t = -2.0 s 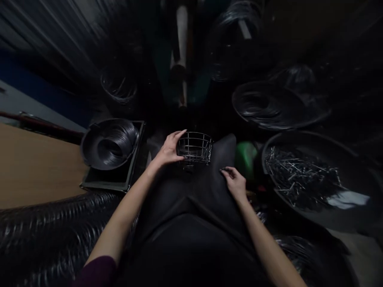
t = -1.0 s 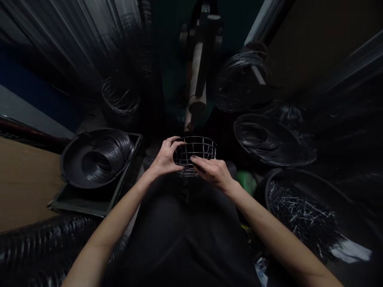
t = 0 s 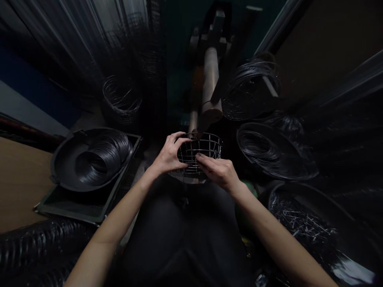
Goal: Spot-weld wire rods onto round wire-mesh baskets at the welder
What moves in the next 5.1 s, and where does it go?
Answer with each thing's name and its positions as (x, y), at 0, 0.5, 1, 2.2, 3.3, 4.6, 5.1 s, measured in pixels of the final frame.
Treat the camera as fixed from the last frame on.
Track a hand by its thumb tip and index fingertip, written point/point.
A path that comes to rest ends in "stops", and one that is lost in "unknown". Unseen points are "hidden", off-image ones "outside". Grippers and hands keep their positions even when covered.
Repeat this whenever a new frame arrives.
round wire-mesh basket: (198, 156) (194, 160) (193, 150) (194, 169) (192, 159) (192, 138) (193, 137)
left hand: (186, 163)/(190, 142) (188, 160)/(189, 136) (190, 149)/(187, 122) (187, 178)/(189, 160) (190, 160)/(189, 139) (177, 154)/(166, 125) (176, 155)/(165, 123)
right hand: (200, 163)/(194, 158) (207, 159)/(206, 153) (207, 145)/(210, 148) (194, 174)/(192, 171) (204, 159)/(199, 151) (273, 229)/(273, 230) (288, 225)/(284, 225)

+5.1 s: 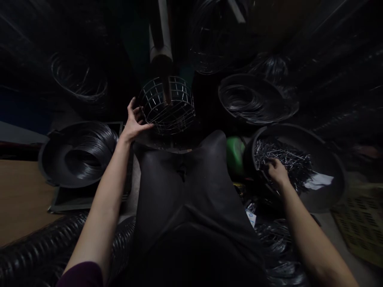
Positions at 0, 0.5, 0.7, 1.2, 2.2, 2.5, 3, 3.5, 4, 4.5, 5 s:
round wire-mesh basket: (168, 105) (170, 113) (173, 128) (183, 134) (173, 124) (171, 126) (170, 121) (166, 108) (165, 110) (159, 131) (173, 129)
short wire rod: hidden hidden (281, 156) (184, 136) hidden hidden hidden hidden hidden hidden hidden
left hand: (153, 128)/(134, 98) (154, 132)/(133, 104) (160, 140)/(138, 112) (177, 147)/(177, 128) (167, 132)/(162, 109) (167, 131)/(161, 108) (164, 119)/(155, 97) (157, 122)/(137, 86) (152, 127)/(129, 107) (153, 140)/(139, 117) (167, 142)/(163, 123)

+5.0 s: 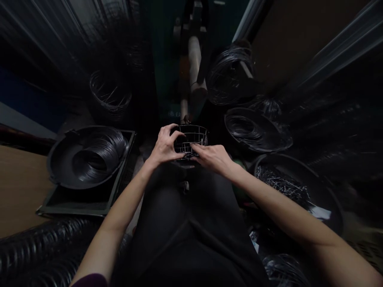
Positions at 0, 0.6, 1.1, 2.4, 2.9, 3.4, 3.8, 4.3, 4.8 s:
round wire-mesh basket: (189, 143) (191, 144) (188, 139) (179, 128) (183, 124) (182, 122) (185, 135) (190, 148) (190, 144)
left hand: (184, 153)/(184, 137) (185, 149)/(185, 131) (186, 142)/(184, 124) (160, 120)/(145, 101) (169, 138)/(159, 110) (166, 139)/(156, 111) (174, 145)/(157, 120) (185, 158)/(185, 143) (187, 151)/(184, 132)
right hand: (194, 155)/(190, 144) (194, 146)/(191, 146) (194, 138)/(190, 137) (247, 154)/(246, 157) (259, 181)/(261, 186) (287, 177)/(285, 177) (225, 180)/(223, 176) (194, 156)/(192, 152) (195, 148)/(189, 145)

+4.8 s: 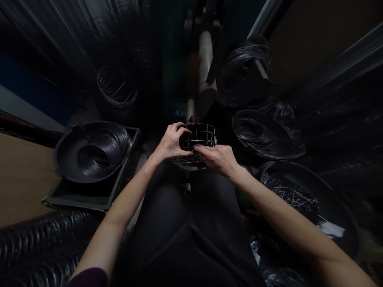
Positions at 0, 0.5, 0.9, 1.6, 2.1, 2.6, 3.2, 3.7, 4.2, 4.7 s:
round wire-mesh basket: (194, 146) (192, 140) (191, 138) (190, 127) (184, 137) (189, 147) (191, 143) (192, 140) (190, 133) (190, 128)
left hand: (191, 153)/(189, 134) (190, 144)/(189, 125) (190, 140)/(186, 121) (186, 131)/(178, 104) (172, 146)/(164, 124) (182, 156)/(184, 138) (185, 147)/(188, 128) (186, 144)/(189, 125) (188, 135)/(186, 117) (188, 126)/(184, 108)
right hand: (200, 150)/(193, 147) (200, 142)/(193, 139) (202, 138)/(203, 137) (221, 124)/(215, 127) (221, 181)/(216, 176) (193, 156)/(190, 149) (201, 146)/(194, 143) (201, 142)/(194, 141) (205, 133)/(204, 131) (203, 123)/(202, 122)

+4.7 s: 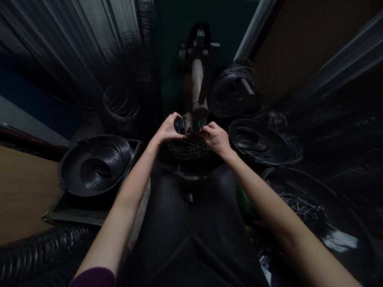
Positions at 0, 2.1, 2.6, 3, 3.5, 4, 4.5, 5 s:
round wire-mesh basket: (188, 139) outside outside hidden hidden hidden hidden hidden
left hand: (186, 137)/(182, 120) outside outside (159, 225)/(155, 202) (181, 173)/(179, 171) (181, 173)/(180, 170) (182, 172)/(180, 168) (173, 166)/(173, 154)

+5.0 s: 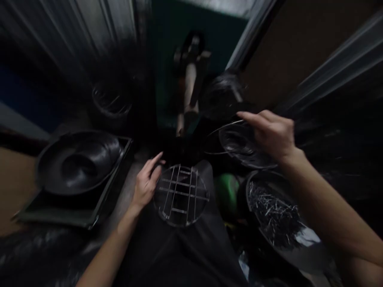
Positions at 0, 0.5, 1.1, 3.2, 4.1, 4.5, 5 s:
round wire grid basket frame: (181, 195) (183, 193) (185, 192) (189, 199) (186, 195) stops
thin wire ring: (230, 138) (185, 189) (185, 190) (190, 200) (186, 195) stops
left hand: (161, 166)/(162, 154) (162, 175)/(164, 168) (163, 177)/(164, 170) (56, 178)/(57, 176) (173, 170)/(177, 165) stops
right hand: (250, 118)/(234, 114) (181, 163)/(176, 159) (207, 181)/(202, 175) unknown

